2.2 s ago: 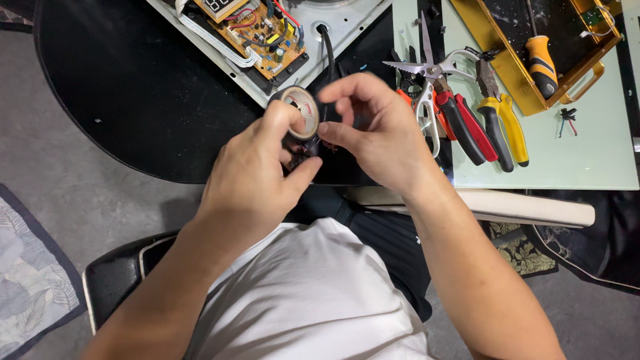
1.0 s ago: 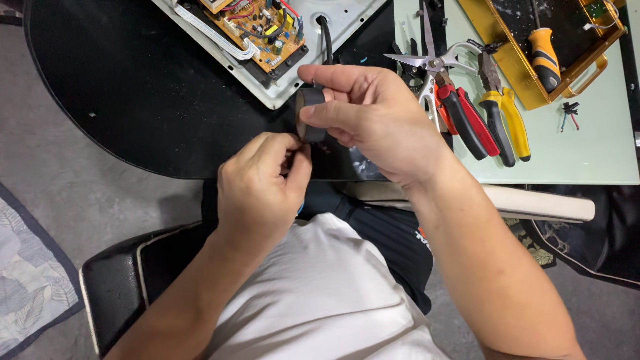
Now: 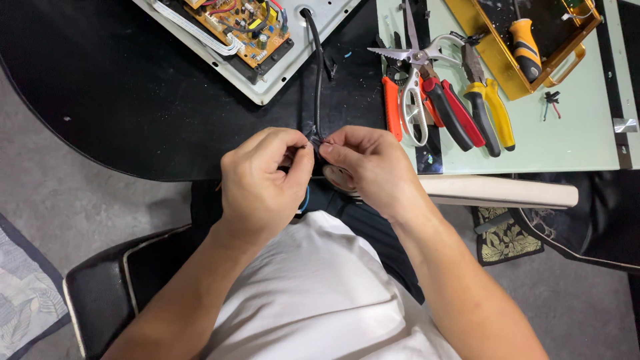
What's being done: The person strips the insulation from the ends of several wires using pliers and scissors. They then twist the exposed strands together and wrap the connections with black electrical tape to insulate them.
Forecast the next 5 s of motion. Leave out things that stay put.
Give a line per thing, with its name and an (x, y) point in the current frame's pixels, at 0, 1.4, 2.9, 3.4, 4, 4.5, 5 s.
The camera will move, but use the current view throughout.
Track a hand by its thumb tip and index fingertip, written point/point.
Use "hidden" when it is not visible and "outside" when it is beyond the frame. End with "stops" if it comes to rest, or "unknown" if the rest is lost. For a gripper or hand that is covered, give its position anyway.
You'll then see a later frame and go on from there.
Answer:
black electrical tape roll: (338, 178) hidden hidden (348, 179) (336, 180) (340, 182) (307, 160)
black power cord with colored wire ends: (317, 110) (303, 91) (314, 101) (319, 108) (320, 113) (322, 113) (316, 126)
left hand: (307, 144)/(304, 143) (297, 132)/(299, 130) (310, 142)/(304, 147) (313, 142)/(306, 144) (315, 155)/(316, 157) (309, 158)/(304, 142) (309, 169)/(308, 168)
right hand: (324, 146)/(323, 156) (306, 124)/(297, 117) (324, 140)/(320, 98) (350, 167)/(342, 160) (330, 154)/(328, 154) (330, 159)/(321, 160) (322, 158)/(321, 158)

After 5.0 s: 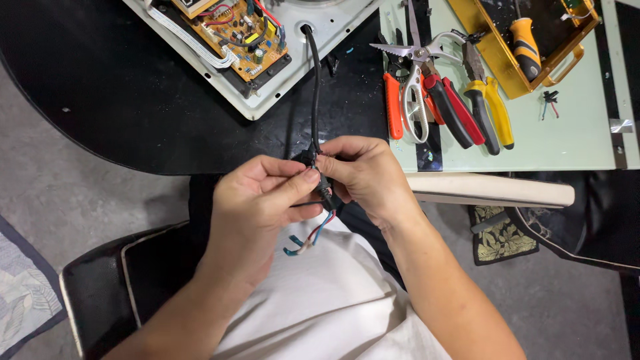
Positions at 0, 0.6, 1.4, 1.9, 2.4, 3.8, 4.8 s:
black electrical tape roll: (305, 162) (292, 162) (269, 161) (337, 188) hidden hidden (285, 183)
black power cord with colored wire ends: (315, 128) (328, 179) (332, 176) (322, 127) (330, 125) (326, 126) (315, 132)
left hand: (307, 172)/(305, 170) (320, 185)/(313, 180) (322, 177)/(317, 177) (321, 175)/(314, 177) (325, 179)/(323, 177) (329, 183)/(326, 167) (318, 202)/(289, 161)
right hand: (319, 160)/(318, 160) (296, 144)/(301, 130) (244, 158)/(258, 153) (344, 174)/(345, 179) (347, 162)/(360, 177) (337, 171)/(327, 165) (326, 168)/(318, 170)

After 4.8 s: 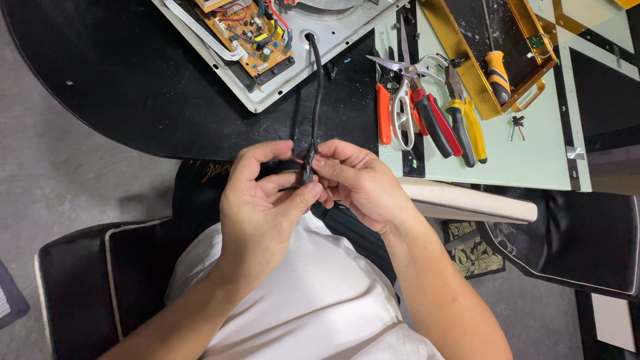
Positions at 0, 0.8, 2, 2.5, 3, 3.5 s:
black electrical tape roll: (284, 169) (326, 180) hidden hidden hidden hidden
black power cord with colored wire ends: (315, 125) (322, 112) (311, 106) (308, 119) (304, 126) (306, 133)
left hand: (313, 189)/(289, 149) (320, 151)/(310, 126) (316, 157)/(291, 149) (304, 164)/(276, 159) (303, 171)/(287, 171) (300, 184)/(275, 175)
right hand: (321, 160)/(314, 161) (313, 160)/(309, 152) (319, 148)/(317, 149) (316, 158)/(321, 163) (325, 166)/(340, 177) (333, 171)/(345, 181)

